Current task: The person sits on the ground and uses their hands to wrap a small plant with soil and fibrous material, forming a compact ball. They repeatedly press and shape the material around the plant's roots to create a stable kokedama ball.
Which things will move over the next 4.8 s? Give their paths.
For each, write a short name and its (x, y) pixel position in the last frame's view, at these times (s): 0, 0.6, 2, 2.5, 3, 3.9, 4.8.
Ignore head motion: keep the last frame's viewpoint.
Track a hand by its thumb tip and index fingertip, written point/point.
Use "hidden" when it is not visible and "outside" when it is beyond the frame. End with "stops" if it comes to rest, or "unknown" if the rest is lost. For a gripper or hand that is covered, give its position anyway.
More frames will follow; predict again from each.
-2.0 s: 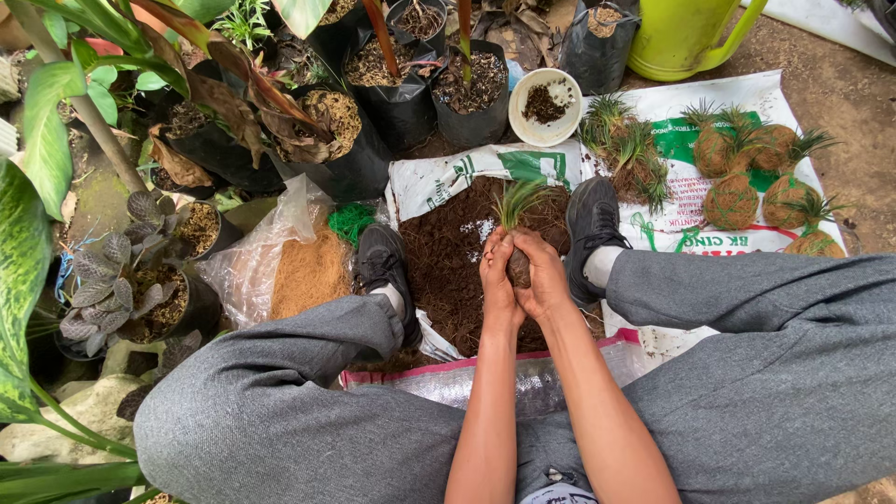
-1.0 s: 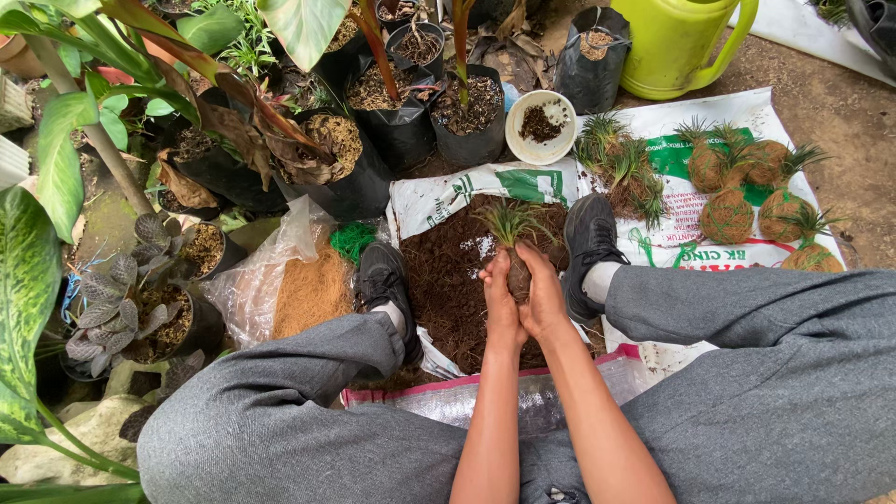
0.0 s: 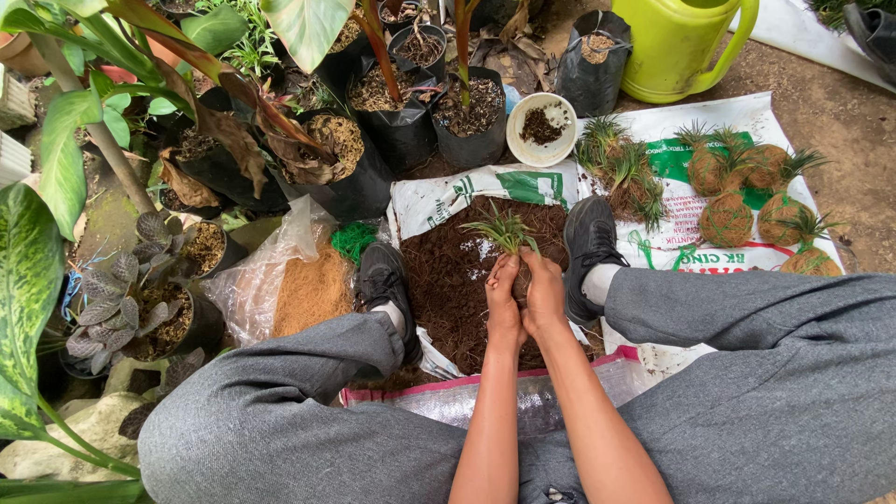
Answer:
right hand: (528, 252)/(515, 256) (534, 246)/(520, 247) (528, 247)/(510, 249) (530, 247)/(503, 250) (530, 249)/(509, 252) (529, 248)/(514, 246) (521, 251)/(500, 242)

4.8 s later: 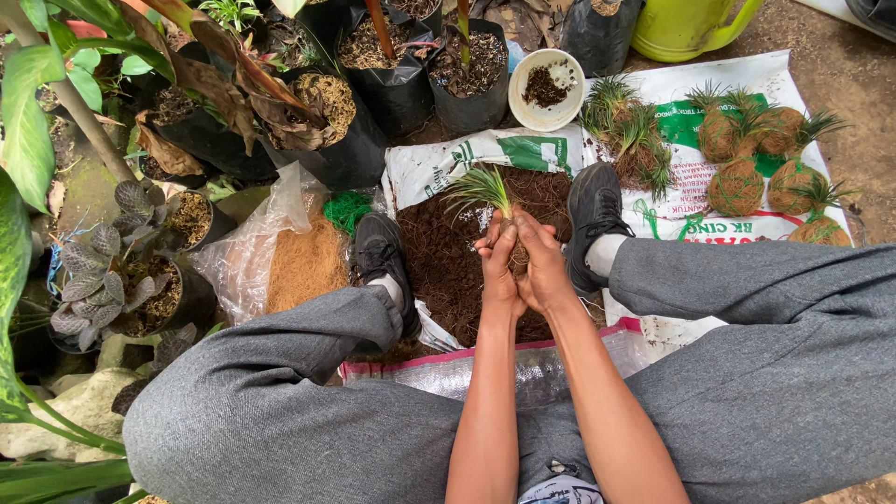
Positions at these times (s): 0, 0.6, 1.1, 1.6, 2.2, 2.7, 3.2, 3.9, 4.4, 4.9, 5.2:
small spiky plant with soil root ball: (514, 238) (515, 235) (516, 237) (517, 229) (515, 226) (528, 216) (542, 209) (536, 228) (523, 237) (504, 244) (499, 255)
left hand: (510, 228)/(515, 209) (514, 229)/(512, 214) (508, 227)/(510, 214) (509, 226)/(516, 213) (512, 223)/(526, 213) (532, 232)/(491, 196) (547, 228)/(526, 187) (517, 225)/(503, 206) (524, 227)/(534, 214) (494, 226)/(518, 212) (473, 226)/(497, 241)
right hand: (523, 222)/(501, 213) (522, 214)/(504, 218) (521, 217)/(504, 221) (532, 214)/(505, 205) (527, 214)/(500, 207) (547, 211)/(524, 205) (559, 211)/(533, 194) (560, 213)/(527, 216) (540, 218)/(532, 221) (520, 233)/(524, 237) (537, 231)/(526, 223)

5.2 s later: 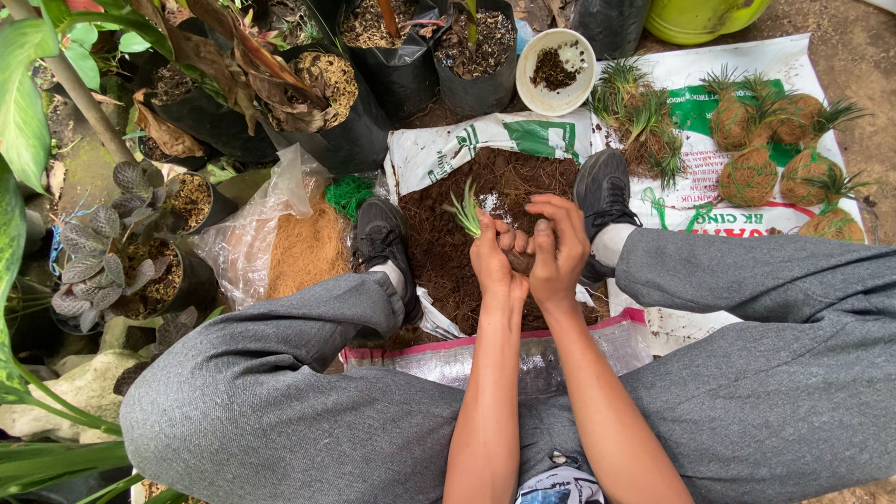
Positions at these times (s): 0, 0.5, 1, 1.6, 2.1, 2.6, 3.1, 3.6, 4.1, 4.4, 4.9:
small spiky plant with soil root ball: (503, 244) (501, 236) (506, 245) (514, 245) (509, 241) (535, 224) (517, 215) (520, 219) (517, 217) (503, 216) (513, 222)
left hand: (476, 213)/(501, 228) (493, 211)/(509, 198) (497, 223)/(528, 200) (512, 220)/(546, 209) (506, 216)/(547, 214) (527, 220)/(542, 207) (495, 213)/(517, 204) (503, 219)/(522, 207) (504, 218)/(519, 204) (479, 222)/(504, 209) (504, 218)/(519, 210)
right hand: (542, 220)/(531, 211) (521, 217)/(520, 228) (500, 239)/(508, 229) (538, 224)/(533, 226) (527, 227)/(523, 228) (553, 208)/(528, 211) (530, 206)/(512, 207) (530, 209)/(510, 212) (516, 208)/(508, 209) (516, 208)/(498, 210) (521, 213)/(511, 210)

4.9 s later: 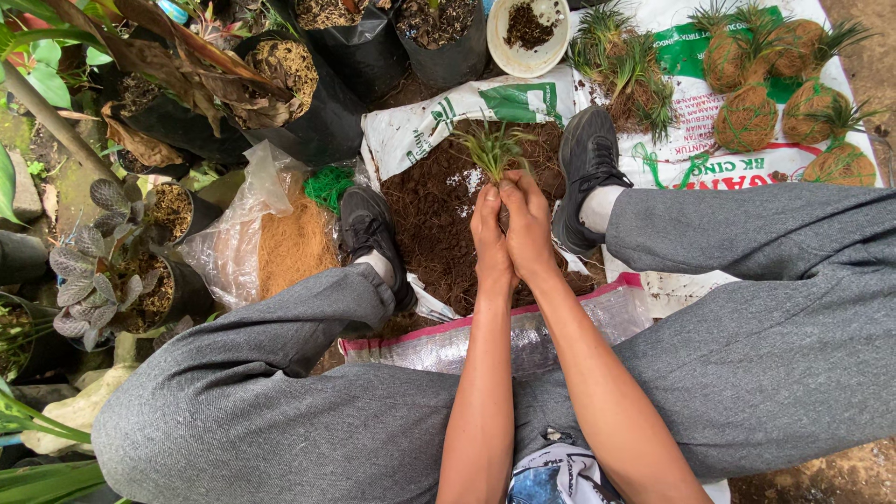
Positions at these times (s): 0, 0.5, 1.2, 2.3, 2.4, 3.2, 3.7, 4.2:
small spiky plant with soil root ball: (501, 196) (500, 198) (507, 197) (499, 196) (493, 195) (470, 263) (470, 232) (445, 210)
left hand: (492, 193)/(507, 182) (490, 192)/(503, 178) (498, 192)/(501, 180) (493, 197)/(499, 183) (489, 198)/(483, 179) (474, 252)/(478, 259) (468, 223)/(476, 230) (443, 203)/(453, 209)
right hand: (508, 186)/(498, 183) (503, 184)/(488, 183) (522, 180)/(501, 178) (502, 186)/(486, 192) (504, 190)/(486, 190) (492, 298)/(502, 249) (494, 253)/(485, 223) (471, 216)/(453, 192)

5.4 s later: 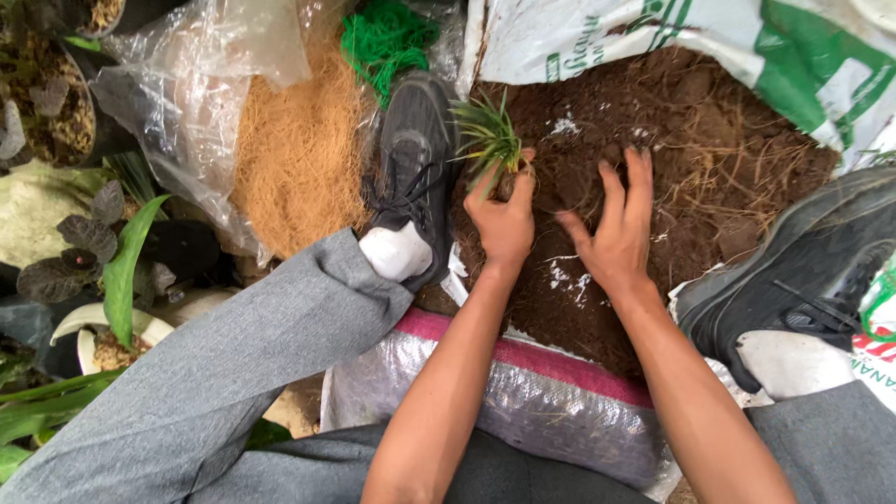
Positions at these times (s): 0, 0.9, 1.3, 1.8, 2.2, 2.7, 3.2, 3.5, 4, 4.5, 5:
small spiky plant with soil root ball: (507, 168) (548, 152) (561, 148) (515, 150) (516, 167) (516, 164) (526, 183) (524, 172) (554, 180) (543, 174) (596, 194)
left hand: (523, 171)/(525, 153) (555, 151)/(555, 141) (583, 156)/(575, 140) (539, 151)/(521, 132) (540, 161)/(539, 161) (537, 153)/(539, 151) (540, 177)/(552, 182) (526, 163)/(542, 161) (562, 143)/(574, 151) (583, 170)/(565, 162) (610, 169)/(635, 132)
right hand: (563, 212)/(602, 165) (581, 166)/(594, 148) (591, 154)/(598, 142) (631, 151)/(649, 119) (550, 222)/(578, 184) (543, 214)/(552, 146) (556, 232)/(557, 198) (579, 173)/(591, 157) (673, 159)/(671, 124) (699, 175)/(699, 148) (650, 190)/(647, 176)

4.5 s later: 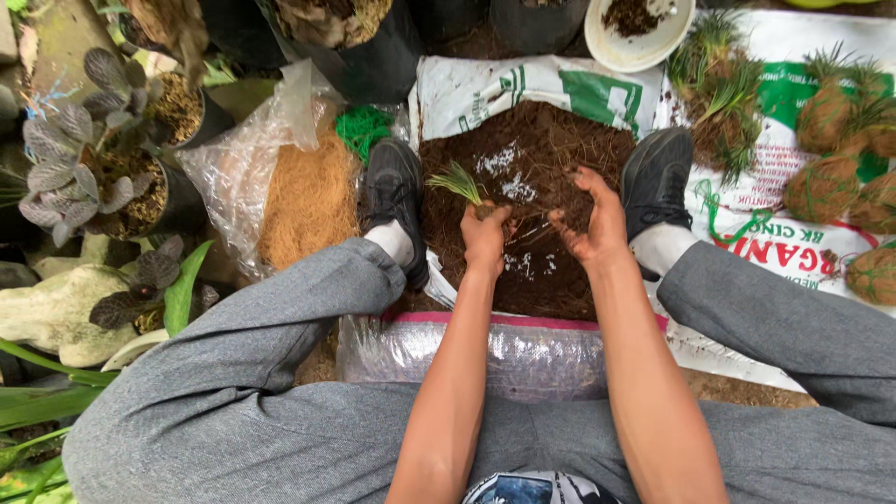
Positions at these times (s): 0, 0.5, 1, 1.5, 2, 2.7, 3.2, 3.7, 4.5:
small spiky plant with soil root ball: (483, 209) (521, 206) (535, 202) (535, 198) (508, 218) (514, 214) (528, 216) (535, 221) (528, 204)
left hand: (509, 199)/(495, 197) (522, 183)/(530, 160) (549, 182)/(567, 185) (543, 179)/(560, 163) (515, 199)/(532, 187) (533, 193)/(536, 178) (539, 195)/(551, 186) (554, 205)/(561, 202) (531, 179)/(550, 185)
right hand: (578, 175)/(573, 163) (554, 194)/(549, 187) (556, 196)/(556, 190) (561, 194)/(560, 175) (509, 215)/(527, 183) (551, 192)/(570, 160) (556, 183)/(567, 159) (566, 191)/(589, 162) (557, 195)/(584, 161)

